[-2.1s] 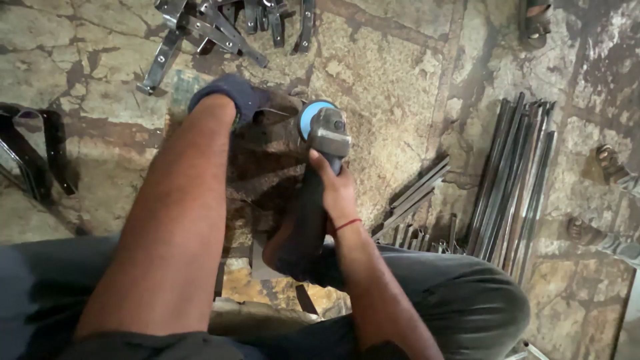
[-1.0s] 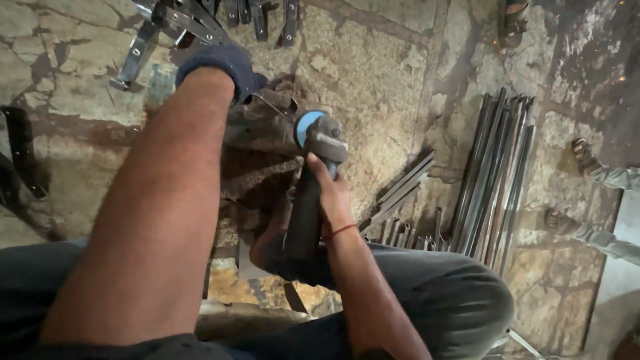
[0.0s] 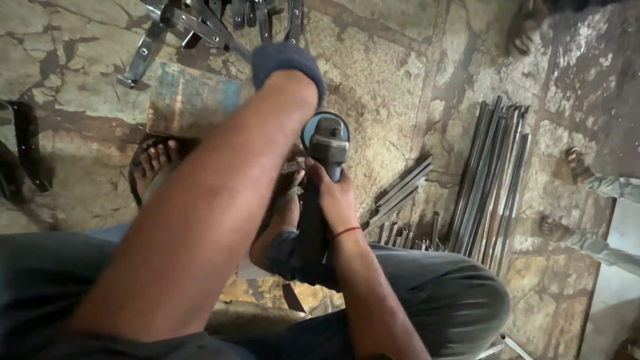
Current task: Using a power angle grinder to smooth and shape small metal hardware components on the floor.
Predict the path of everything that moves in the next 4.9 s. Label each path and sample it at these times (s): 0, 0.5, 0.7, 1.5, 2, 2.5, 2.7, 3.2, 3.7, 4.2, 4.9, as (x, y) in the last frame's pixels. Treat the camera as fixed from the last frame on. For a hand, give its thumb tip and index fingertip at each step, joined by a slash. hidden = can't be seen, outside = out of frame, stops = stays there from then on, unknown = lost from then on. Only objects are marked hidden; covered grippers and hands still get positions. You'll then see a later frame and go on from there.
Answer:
angle grinder with blue disc: (320, 180) (302, 205) (302, 206) (306, 210) (322, 174) (297, 187) (289, 184) (289, 179) (295, 186) (298, 189) (315, 174)
bent metal hook bracket: hidden hidden hidden hidden (252, 103) (237, 115) (238, 117) (239, 114) (243, 113) (242, 115) (240, 118)
left hand: (288, 79)/(282, 66) (315, 109)/(312, 92) (321, 117)/(320, 101) (316, 97)/(312, 86) (266, 91)/(246, 79) (231, 92)/(198, 56) (239, 94)/(196, 55) (215, 88)/(191, 62) (232, 91)/(193, 55) (225, 92)/(196, 60) (250, 113)/(228, 96)
right hand: (311, 161)/(312, 167) (294, 160)/(300, 163) (295, 159)/(305, 166) (306, 162)/(306, 161) (327, 147)/(314, 162) (303, 157)/(285, 169) (297, 154)/(275, 165) (304, 147)/(281, 162) (311, 155)/(284, 165) (310, 156)/(287, 173) (327, 141)/(312, 152)

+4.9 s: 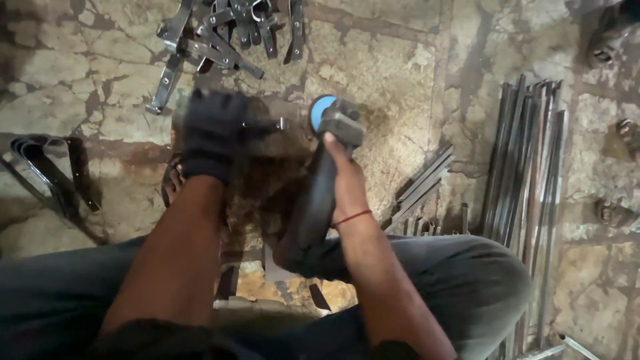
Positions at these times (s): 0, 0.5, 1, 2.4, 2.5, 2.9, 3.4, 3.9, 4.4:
angle grinder with blue disc: (323, 172) (433, 157) (384, 167) (373, 174) (372, 173) (354, 175) (321, 179) (301, 174) (287, 184)
bent metal hook bracket: (252, 126) (258, 116) (247, 125) (264, 118) (258, 131) (261, 134) (259, 128) (255, 126) (263, 124)
left hand: (261, 121)/(240, 108) (254, 128)/(248, 123) (225, 115)/(223, 133) (259, 121)/(256, 121) (247, 130)/(249, 120) (252, 129)/(262, 111) (257, 131)/(241, 93) (235, 114)/(238, 91) (249, 128)/(242, 93)
right hand: (330, 138)/(319, 151) (458, 137)/(423, 138) (382, 147)/(374, 151) (368, 153)/(364, 161) (366, 154)/(361, 159) (346, 158)/(346, 157) (312, 156)/(313, 162) (287, 158)/(288, 166) (274, 173)/(279, 169)

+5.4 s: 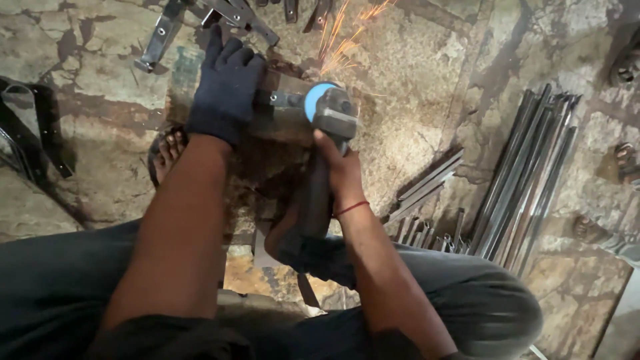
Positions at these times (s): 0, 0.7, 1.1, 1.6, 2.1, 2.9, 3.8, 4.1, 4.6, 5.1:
angle grinder with blue disc: (323, 158) (333, 158) (324, 154) (322, 150) (311, 151) (312, 152) (301, 150) (333, 155) (358, 139) (363, 144)
bent metal hook bracket: (274, 99) (274, 102) (275, 97) (267, 96) (263, 98) (271, 96) (266, 95) (279, 101) (302, 90) (268, 88)
left hand: (257, 84)/(259, 71) (258, 98)/(261, 74) (263, 87)/(262, 67) (246, 77)/(244, 54) (239, 86)/(240, 81) (246, 84)/(244, 81) (254, 90)/(251, 84) (253, 94)/(250, 87) (292, 80)/(290, 74) (267, 65)/(250, 63)
right hand: (321, 134)/(316, 146) (325, 136)/(327, 140) (315, 134)/(314, 141) (309, 133)/(314, 135) (293, 135)/(309, 132) (293, 134)/(310, 134) (277, 138)/(297, 125) (324, 130)/(328, 137) (350, 121)/(352, 127) (358, 123)/(358, 126)

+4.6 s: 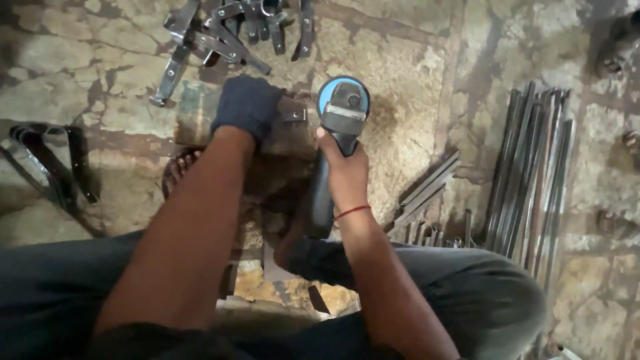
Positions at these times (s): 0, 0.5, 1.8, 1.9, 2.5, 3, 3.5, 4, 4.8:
angle grinder with blue disc: (333, 150) (339, 154) (287, 167) (284, 168) (274, 165) (272, 167) (272, 168) (278, 167) (277, 166)
bent metal hook bracket: (282, 115) (255, 119) (252, 143) (248, 143) (254, 128) (248, 125) (250, 126) (255, 125) (262, 128)
left hand: (271, 107)/(270, 103) (250, 98)/(236, 99) (239, 118)/(219, 117) (238, 119)/(219, 113) (244, 126)/(228, 116) (243, 125)/(224, 116) (247, 122)/(225, 115) (249, 121)/(230, 114) (252, 126)/(231, 119)
right hand: (322, 134)/(328, 141) (329, 135)/(333, 139) (268, 151)/(284, 154) (262, 154)/(283, 155) (250, 154)/(268, 150) (254, 153)/(267, 150) (252, 154)/(263, 153) (254, 156)/(278, 149) (253, 156)/(278, 146)

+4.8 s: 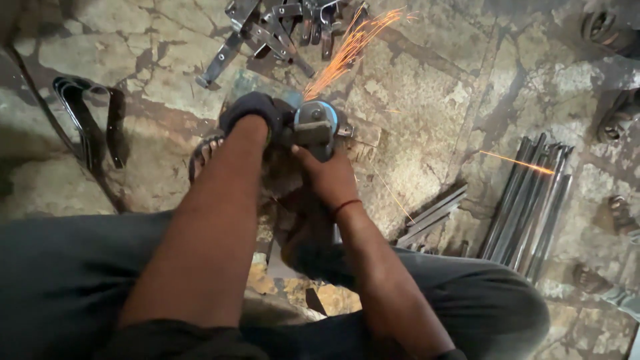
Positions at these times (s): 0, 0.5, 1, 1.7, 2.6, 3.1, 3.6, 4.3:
angle grinder with blue disc: (316, 165) (319, 170) (352, 170) (412, 173) (354, 168) (365, 170) (423, 161) (483, 175)
bent metal hook bracket: (308, 126) (315, 128) (325, 123) (315, 123) (298, 75) (291, 107) (297, 115) (345, 81)
left hand: (293, 122)/(271, 112) (291, 126)/(272, 114) (257, 79)/(253, 93) (336, 116)/(334, 117) (314, 78)/(300, 78) (280, 97)/(277, 80) (280, 84)/(291, 85) (343, 23)/(376, 29)
right hand: (297, 151)/(319, 146) (305, 152)/(310, 152) (345, 148)/(349, 156) (419, 147)/(408, 154) (354, 144)/(350, 150) (365, 144)/(362, 150) (441, 133)/(420, 143) (513, 158)/(481, 153)

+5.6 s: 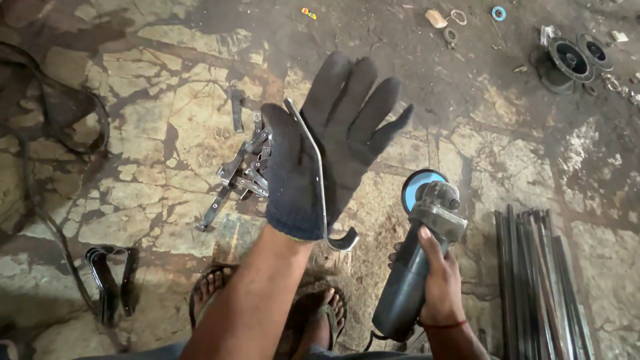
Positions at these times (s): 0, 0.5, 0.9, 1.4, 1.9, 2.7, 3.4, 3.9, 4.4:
angle grinder with blue disc: (418, 252) (418, 254) (415, 253) (413, 257) (419, 259) (408, 247) (396, 252) (370, 284) (382, 303)
bent metal hook bracket: (320, 170) (318, 168) (324, 150) (331, 152) (307, 159) hidden hidden hidden hidden
dark bent metal hook bracket: hidden hidden hidden hidden hidden hidden (98, 269) (175, 228) (257, 235)
left hand: (270, 110)/(344, 59) (257, 105)/(332, 72) (272, 92)/(349, 81) (286, 99)/(315, 90) (276, 126)/(290, 126) (181, 123)/(167, 119) (124, 277)/(126, 279) (165, 230)/(163, 224) (267, 249)/(257, 248)
right hand: (425, 232)/(413, 235) (424, 233)/(411, 238) (422, 234)/(411, 238) (418, 233)/(407, 236) (424, 239)/(414, 242) (411, 231)/(401, 229) (404, 236)/(396, 237) (372, 264)/(366, 268) (387, 297)/(379, 289)

